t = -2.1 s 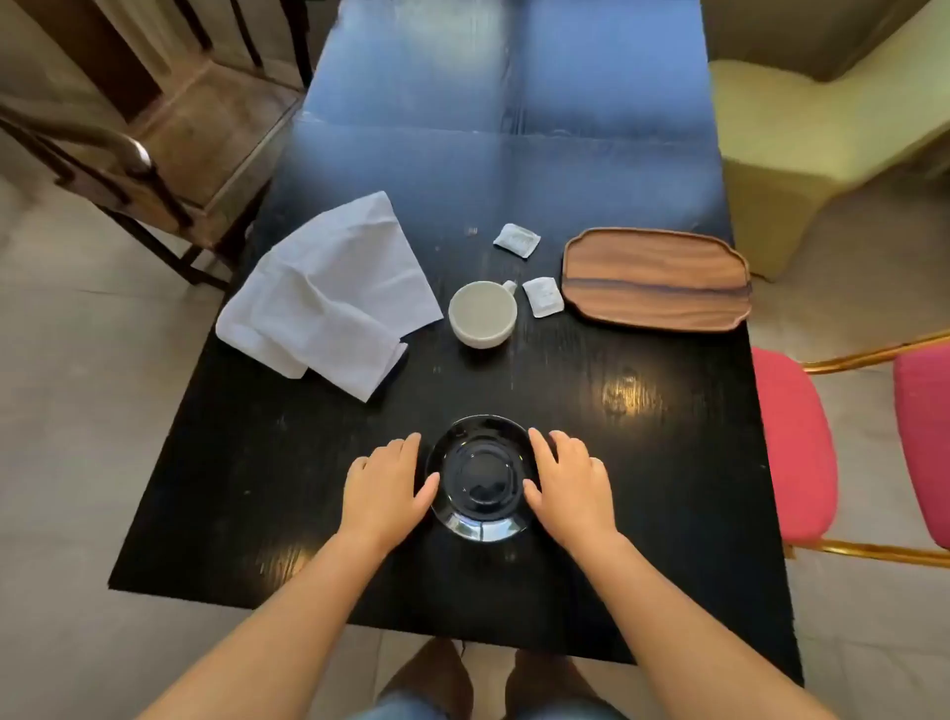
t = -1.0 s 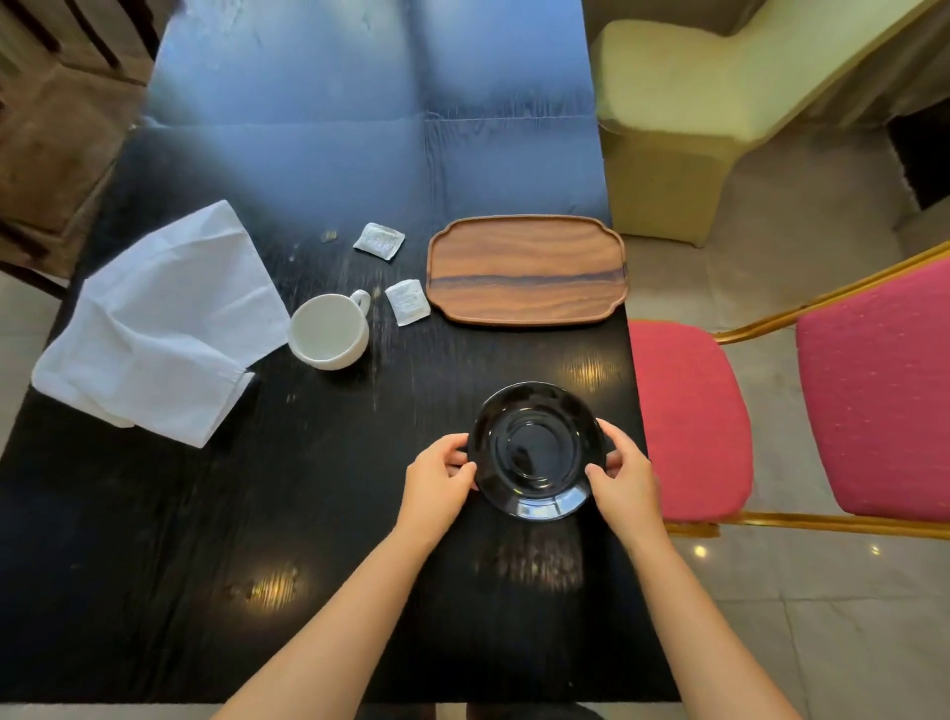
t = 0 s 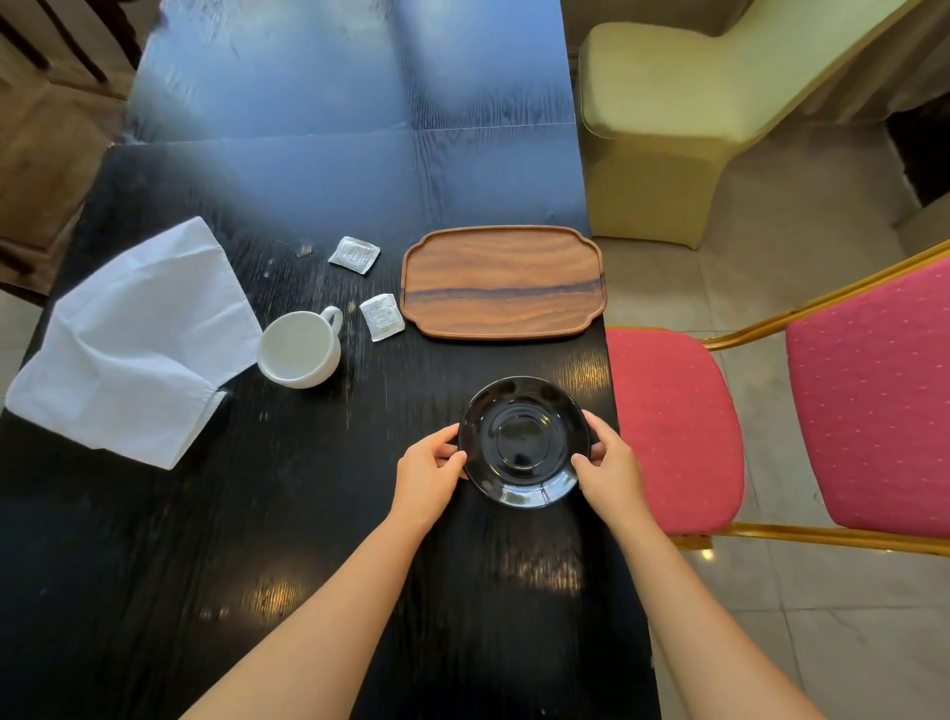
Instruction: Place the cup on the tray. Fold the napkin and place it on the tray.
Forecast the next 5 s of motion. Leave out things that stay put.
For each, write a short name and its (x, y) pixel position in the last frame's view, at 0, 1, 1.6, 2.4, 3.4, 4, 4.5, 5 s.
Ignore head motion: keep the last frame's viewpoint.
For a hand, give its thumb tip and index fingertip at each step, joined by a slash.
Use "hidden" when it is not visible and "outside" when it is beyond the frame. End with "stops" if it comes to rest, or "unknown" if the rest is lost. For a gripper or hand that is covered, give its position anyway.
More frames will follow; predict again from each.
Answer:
white cup: (298, 349) (298, 349) (326, 386) (365, 414) (522, 430) stops
left hand: (461, 453)/(466, 419) (298, 408)/(290, 347) (326, 466)/(331, 416) (321, 415)/(328, 390) (486, 436)/(473, 400) (480, 431)/(462, 398) (241, 425)/(235, 416) (52, 473)/(58, 439)
right hand: (579, 456)/(578, 407) (356, 408)/(336, 354) (369, 412)/(361, 405) (397, 415)/(391, 389) (559, 428)/(559, 400) (565, 426)/(565, 402) (317, 418)/(316, 381) (134, 437)/(131, 412)

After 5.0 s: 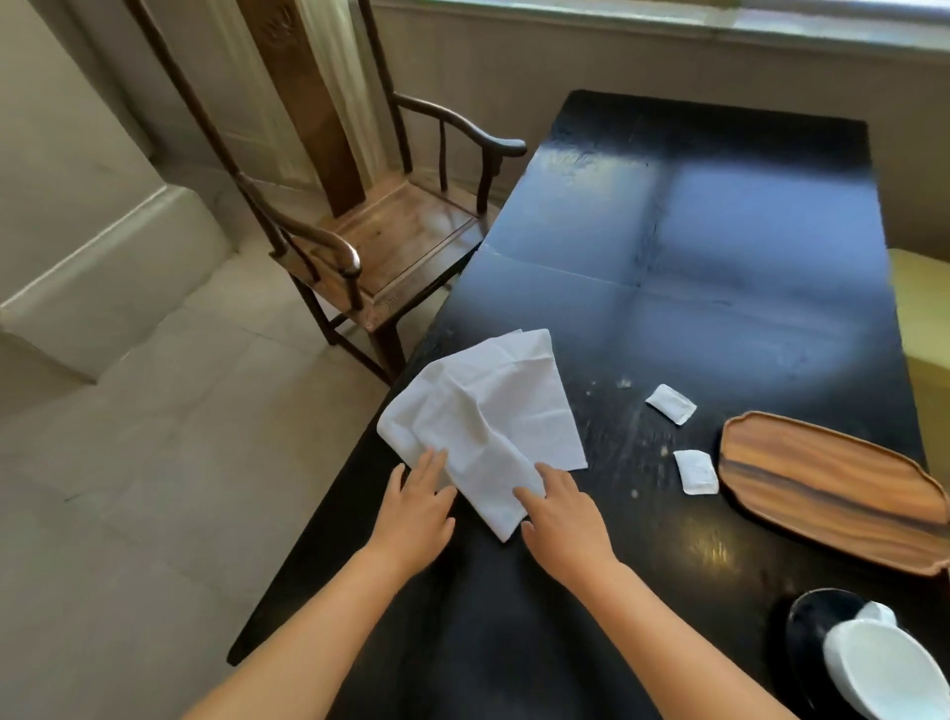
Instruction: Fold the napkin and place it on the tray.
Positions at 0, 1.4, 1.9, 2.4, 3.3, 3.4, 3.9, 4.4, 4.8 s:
white cloth napkin: (482, 423) (435, 484) (479, 498) (413, 438) (471, 473) (476, 502) (469, 572) (460, 591) (452, 599)
left hand: (452, 516)/(454, 487) (431, 411)/(455, 393) (411, 377)/(416, 400) (325, 304)/(321, 314) (303, 498)/(319, 492) (319, 548)/(320, 547) (307, 674)/(312, 670) (293, 689)/(300, 681) (346, 697)/(365, 647)
right hand: (530, 517)/(523, 491) (414, 419)/(442, 360) (491, 452)/(470, 455) (620, 420)/(611, 421) (595, 623)/(588, 624) (584, 678)/(576, 674) outside outside outside

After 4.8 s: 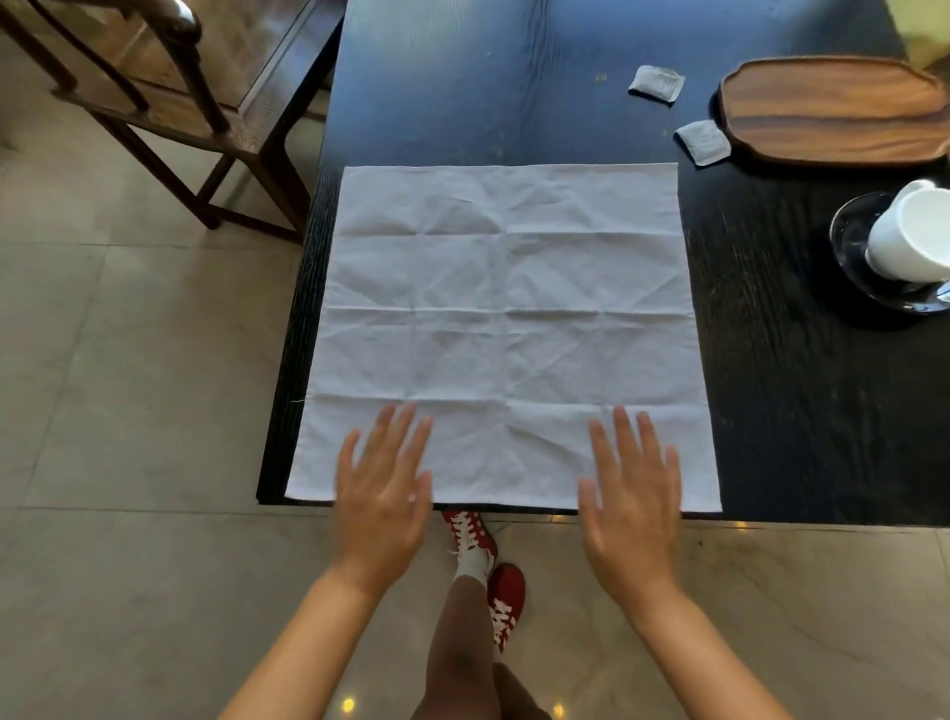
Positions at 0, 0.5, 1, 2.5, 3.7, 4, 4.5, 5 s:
white cloth napkin: (505, 322) (504, 318) (508, 316) (505, 329) (503, 334) (509, 322) (511, 263) (506, 254)
left hand: (424, 461)/(423, 412) (439, 428)/(428, 371) (518, 354)/(512, 300) (420, 209)/(420, 169) (383, 498)/(383, 502) (381, 435)/(388, 432) (378, 219)/(381, 212) (392, 188)/(396, 190)
right hand: (586, 471)/(603, 414) (621, 432)/(645, 383) (523, 356)/(534, 307) (598, 202)/(616, 159) (635, 502)/(629, 496) (647, 459)/(638, 459) (647, 225)/(640, 223) (614, 186)/(613, 191)

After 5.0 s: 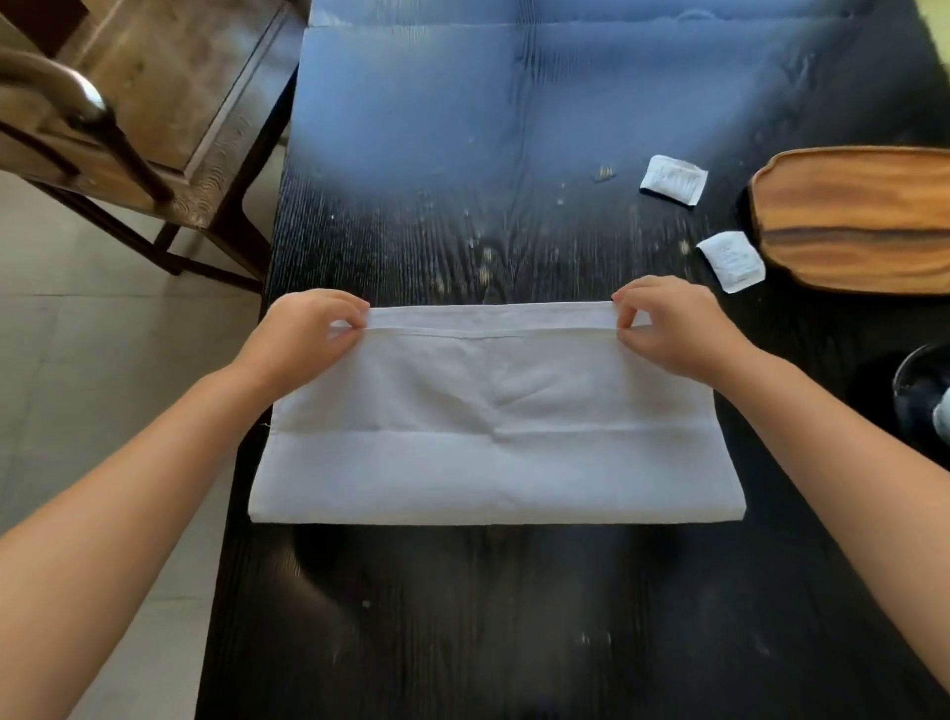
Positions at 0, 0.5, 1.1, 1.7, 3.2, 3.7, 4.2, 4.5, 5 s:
white cloth napkin: (494, 420) (493, 406) (541, 582) (542, 587) (538, 588) (538, 587) (540, 612) (540, 626) (533, 614)
left hand: (353, 332)/(358, 333) (356, 307)/(363, 305) (386, 459)/(389, 455) (514, 543)/(508, 473) (465, 539)/(446, 469) (533, 658)/(517, 572) (421, 684)/(398, 591) (468, 695)/(425, 595) outside/(670, 660)
right hand: (625, 327)/(625, 334) (627, 299)/(621, 303) (683, 459)/(677, 474) (594, 545)/(600, 482) (681, 643)/(711, 568) (685, 647)/(712, 569) (687, 670)/(710, 585) (762, 693)/(821, 646) outside/(820, 701)

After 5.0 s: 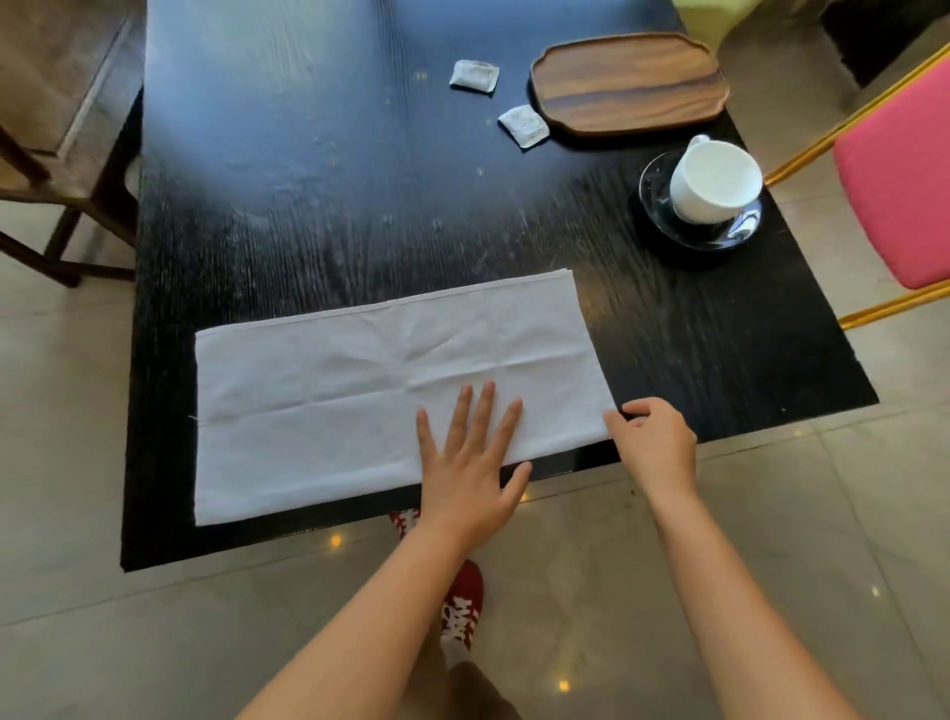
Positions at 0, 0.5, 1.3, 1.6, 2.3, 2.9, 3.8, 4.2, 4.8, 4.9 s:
white cloth napkin: (404, 392) (398, 386) (317, 375) (296, 401) (298, 407) (388, 411) (389, 378) stops
left hand: (525, 461)/(510, 398) (513, 426)/(509, 388) (287, 320)/(294, 311) (225, 356)/(230, 346) (193, 374)/(190, 370) (319, 377)/(311, 333) (315, 345)/(303, 302) (314, 339)/(300, 294) (343, 435)/(330, 387) (346, 442)/(327, 388)
right hand: (612, 407)/(622, 404) (578, 385)/(572, 383) (278, 419)/(280, 417) (217, 471)/(215, 460) (200, 489)/(207, 469) (351, 453)/(359, 393) (445, 321)/(460, 271) (441, 416)/(451, 360) (454, 418)/(466, 361) (454, 418)/(464, 361)

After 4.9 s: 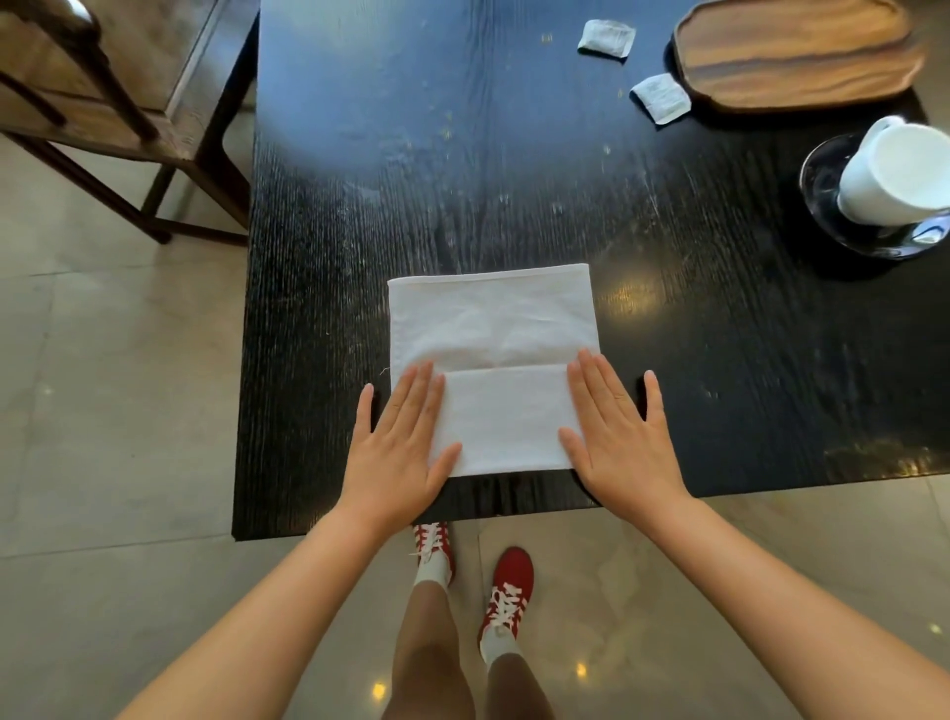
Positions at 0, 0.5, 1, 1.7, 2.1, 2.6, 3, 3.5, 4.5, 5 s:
white cloth napkin: (494, 370) (501, 434) (503, 445) (504, 393) (503, 393) (503, 393) (493, 408) stops
left hand: (452, 437)/(432, 377) (419, 534)/(434, 451) (406, 489)/(417, 451) (400, 405)/(400, 417) (459, 400)/(440, 338) (501, 406)/(492, 345) (488, 365)/(487, 317) (529, 400)/(557, 325) (443, 492)/(463, 460) (439, 447)/(449, 420)
right hand: (566, 423)/(580, 362) (592, 550)/(577, 453) (606, 491)/(587, 462) (608, 402)/(612, 419) (598, 402)/(602, 340) (526, 411)/(522, 353) (514, 488)/(540, 431) (570, 516)/(520, 469) (530, 501)/(521, 436) (526, 445)/(521, 420)

